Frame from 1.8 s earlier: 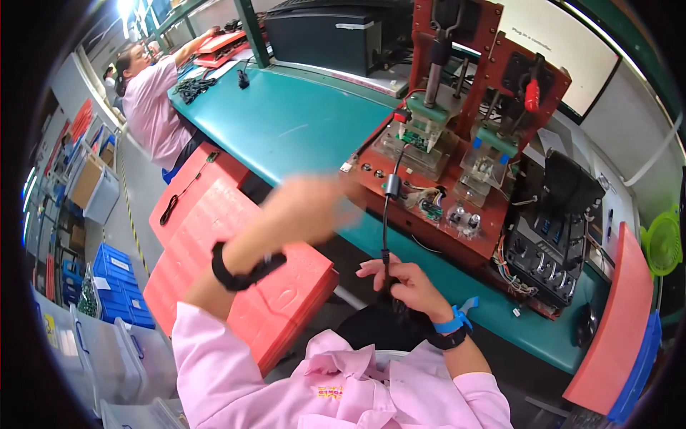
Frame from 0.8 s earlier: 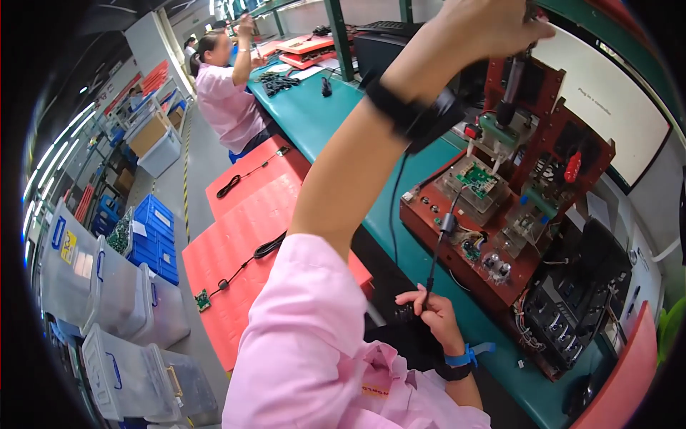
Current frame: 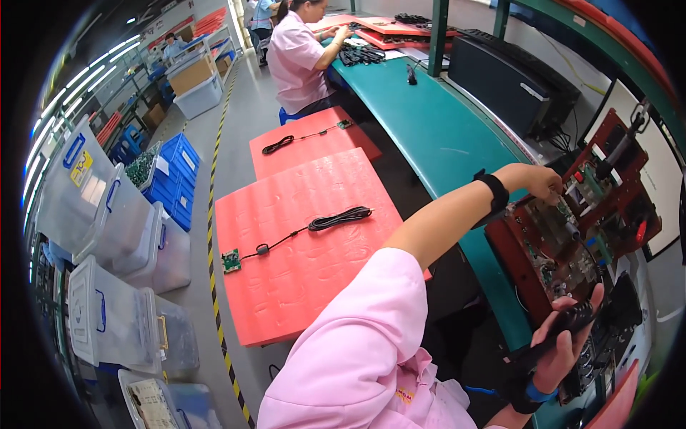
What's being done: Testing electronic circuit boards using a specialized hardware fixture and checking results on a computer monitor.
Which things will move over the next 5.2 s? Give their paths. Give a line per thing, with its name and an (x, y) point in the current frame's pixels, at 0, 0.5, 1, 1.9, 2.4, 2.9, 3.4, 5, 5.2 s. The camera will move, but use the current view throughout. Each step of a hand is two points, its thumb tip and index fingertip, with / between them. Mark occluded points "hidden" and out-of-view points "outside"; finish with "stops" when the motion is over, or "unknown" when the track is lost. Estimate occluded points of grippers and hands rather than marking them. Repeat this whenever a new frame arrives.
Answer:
green circuit board with black USB cable: (561, 202) (557, 211) (403, 158) (235, 290) (254, 281) stops
left hand: (552, 206)/(561, 194) (554, 215)/(562, 206) (392, 181)/(387, 159) (245, 297)/(230, 299) (272, 273)/(260, 269) (502, 331)/(488, 326) (526, 378)/(516, 367) (359, 185)/(360, 164) (302, 156)/(301, 136)
right hand: (564, 331)/(593, 284) (539, 349)/(567, 302) (459, 355)/(463, 317) (367, 250)/(366, 239) (391, 261)/(392, 254) outside outside (490, 320)/(493, 319) (482, 308)/(486, 305)

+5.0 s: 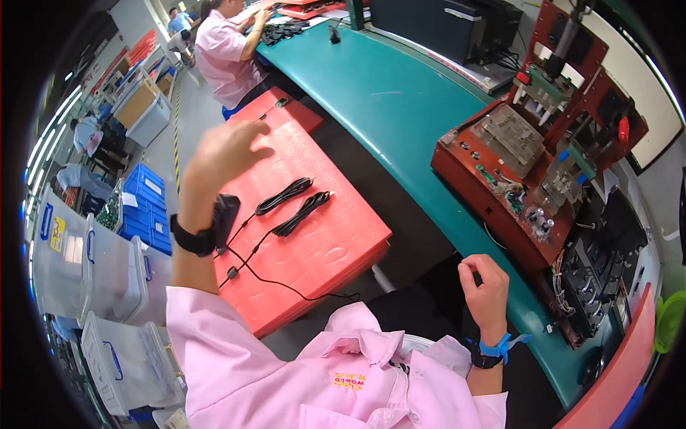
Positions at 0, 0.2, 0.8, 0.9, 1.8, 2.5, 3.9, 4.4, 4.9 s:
green circuit board with black USB cable: (282, 102) (282, 102) (282, 102) (282, 102) (292, 106) (200, 78) (488, 236) (429, 200) (458, 107)
left hand: (274, 157)/(271, 136) (213, 148)/(209, 130) (92, 67)/(92, 66) (162, 28)/(160, 27) (230, 152)/(225, 149) (175, 38)/(174, 44) (514, 320)/(540, 218) (432, 235)/(480, 173) (466, 120)/(493, 100)
right hand: (462, 269)/(465, 268) (447, 257)/(452, 254) (280, 227)/(278, 200) (309, 208)/(308, 185) (311, 249)/(299, 235) (297, 223)/(293, 202) (462, 337)/(443, 353) (432, 278)/(408, 295) (455, 272)/(445, 233)

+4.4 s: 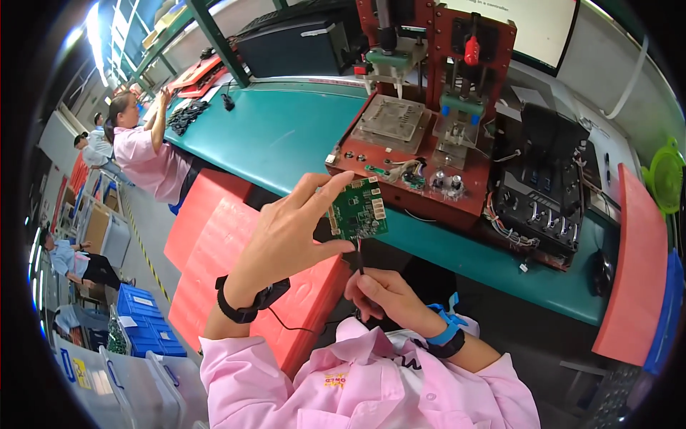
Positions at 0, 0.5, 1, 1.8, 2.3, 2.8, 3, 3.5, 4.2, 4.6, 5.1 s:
green circuit board with black USB cable: (357, 209) (352, 111) (386, 112) (391, 117) stops
left hand: (342, 246)/(350, 177) (341, 131)/(356, 99) (369, 129)/(388, 110) (342, 56)/(347, 52) outside outside (378, 67)/(369, 34) (313, 250)/(314, 233) (323, 233)/(321, 219) (323, 188)/(316, 185) (314, 171)/(313, 163)
right hand: (360, 280)/(354, 302) (381, 266)/(364, 236) (381, 253)/(362, 232) (375, 267)/(364, 254) (375, 291)/(369, 275) (368, 294)/(368, 272) (370, 290)/(370, 283) (374, 286)/(359, 270) (351, 276)/(337, 255) (376, 277)/(374, 266) (407, 267)/(405, 258)

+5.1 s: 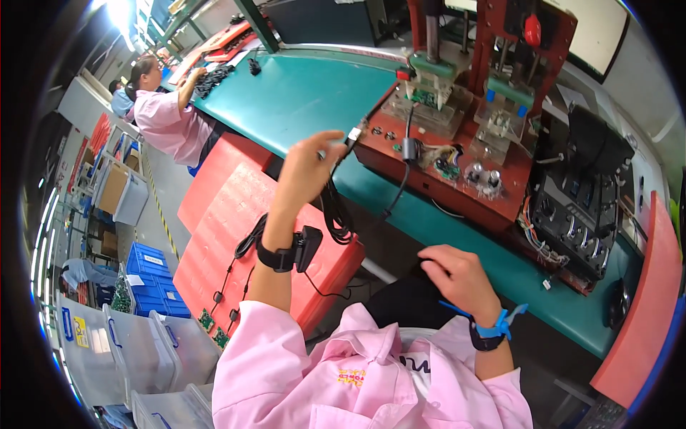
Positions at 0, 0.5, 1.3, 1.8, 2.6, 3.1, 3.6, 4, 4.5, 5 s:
left hand: (334, 146)/(334, 138) (324, 92)/(322, 88) (369, 126)/(374, 117) (359, 122)/(362, 116) (356, 139)/(369, 124) (355, 148)/(373, 130) (399, 146)/(418, 118) (369, 161)/(395, 147) (430, 176)/(440, 156) (439, 159)/(440, 151)
right hand: (425, 266)/(424, 255) (453, 282)/(453, 271) (378, 133)/(384, 133) (373, 125)/(377, 126) (372, 133)/(379, 128) (369, 148)/(377, 141) (373, 202)/(380, 183) (394, 194)/(410, 158) (416, 243)/(426, 219) (462, 259)/(461, 256)

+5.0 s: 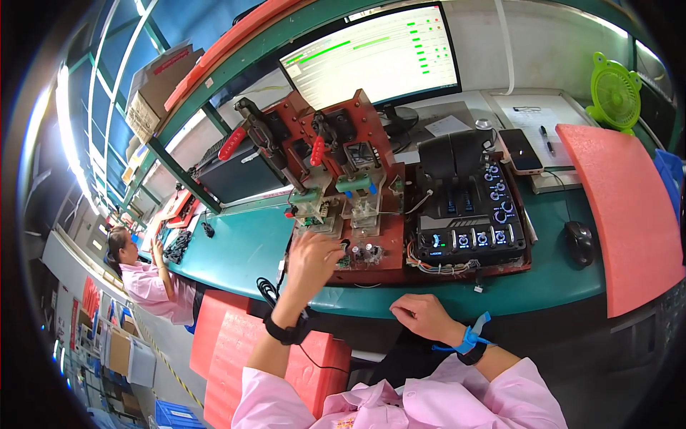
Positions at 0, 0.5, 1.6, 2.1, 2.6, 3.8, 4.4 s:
left hand: (338, 254)/(338, 248) (333, 257)/(330, 252) (332, 278)/(317, 251) (334, 280)/(317, 245) (354, 288)/(332, 248) (384, 274)/(382, 239) (376, 275)/(374, 248)
right hand: (397, 311)/(396, 309) (393, 315)/(394, 313) (356, 304)/(356, 270) (358, 294)/(351, 257) (369, 306)/(366, 273) (407, 314)/(404, 311) (406, 317)/(403, 312)

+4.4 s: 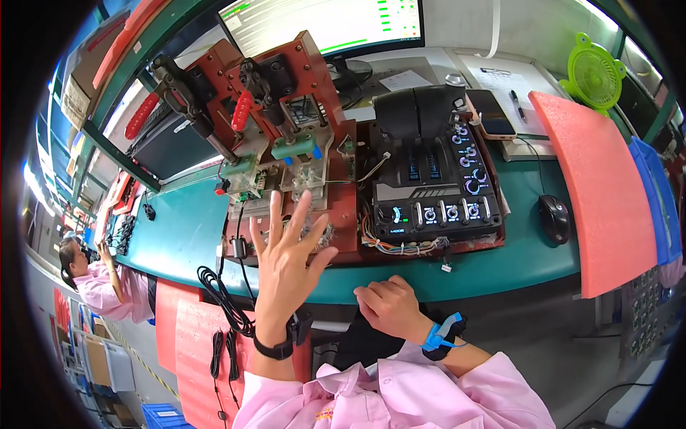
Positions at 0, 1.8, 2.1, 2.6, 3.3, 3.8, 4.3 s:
left hand: (326, 258)/(322, 225) (346, 296)/(342, 289) (353, 271)/(340, 278) (362, 274)/(347, 279) (359, 274)/(345, 280) (355, 272)/(342, 279) (354, 272)/(342, 280)
right hand: (365, 299)/(361, 295) (427, 288)/(433, 282) (404, 221)/(419, 216) (397, 219)/(403, 210) (412, 211)/(416, 203) (446, 200)/(456, 191) (479, 215)/(484, 208)

